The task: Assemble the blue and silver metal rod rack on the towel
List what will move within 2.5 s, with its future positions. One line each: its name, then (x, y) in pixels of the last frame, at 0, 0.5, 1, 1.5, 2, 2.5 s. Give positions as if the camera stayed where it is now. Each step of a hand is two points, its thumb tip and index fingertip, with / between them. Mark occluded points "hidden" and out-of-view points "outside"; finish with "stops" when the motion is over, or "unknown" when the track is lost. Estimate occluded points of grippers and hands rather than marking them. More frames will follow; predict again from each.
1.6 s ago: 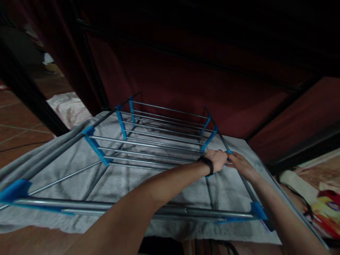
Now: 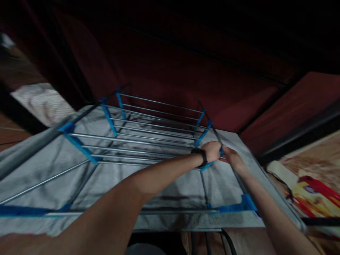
left hand: (217, 153)/(218, 151) (198, 153)/(197, 151) stops

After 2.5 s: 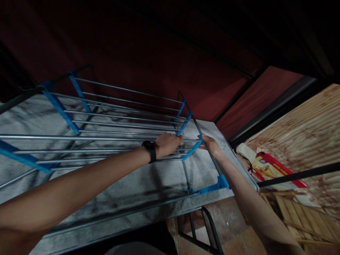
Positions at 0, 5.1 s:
right hand: (202, 135)/(197, 138) (186, 146)/(185, 145)

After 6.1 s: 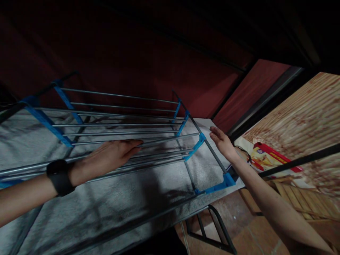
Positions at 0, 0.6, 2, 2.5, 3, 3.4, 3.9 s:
blue and silver metal rod rack: (125, 149) (126, 148) (126, 148) (126, 148) (127, 158) (133, 158) (124, 159)
left hand: (140, 149)/(143, 143) (143, 154)/(146, 149) (144, 154)/(147, 150) (144, 154)/(148, 150) (144, 156)/(147, 152) (113, 146)/(119, 135) outside
right hand: (209, 133)/(208, 128) (203, 137)/(199, 137) (203, 137)/(200, 137) (203, 137)/(199, 137) (191, 151)/(184, 143) (190, 148)/(185, 146) (193, 147)/(184, 145)

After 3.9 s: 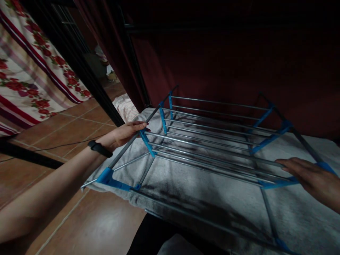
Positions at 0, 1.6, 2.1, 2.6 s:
left hand: (148, 126)/(149, 126) (150, 128)/(150, 130) (151, 133)/(149, 130) (151, 132)/(151, 130)

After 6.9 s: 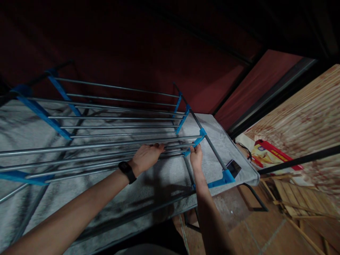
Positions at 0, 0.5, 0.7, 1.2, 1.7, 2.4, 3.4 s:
blue and silver metal rod rack: (130, 142) (129, 144) (125, 148) (124, 149) (131, 143) (122, 150) (111, 160)
left hand: (162, 151)/(162, 150) (163, 152)/(162, 149) (154, 156)/(152, 149) (145, 156)/(141, 154) (144, 155)/(141, 153) (143, 157)/(141, 155) outside
right hand: (191, 147)/(191, 146) (191, 148)/(191, 146) (190, 149)/(192, 147) (190, 149)/(193, 149) (192, 147)/(191, 147) (189, 149)/(192, 148) (170, 235)/(154, 231)

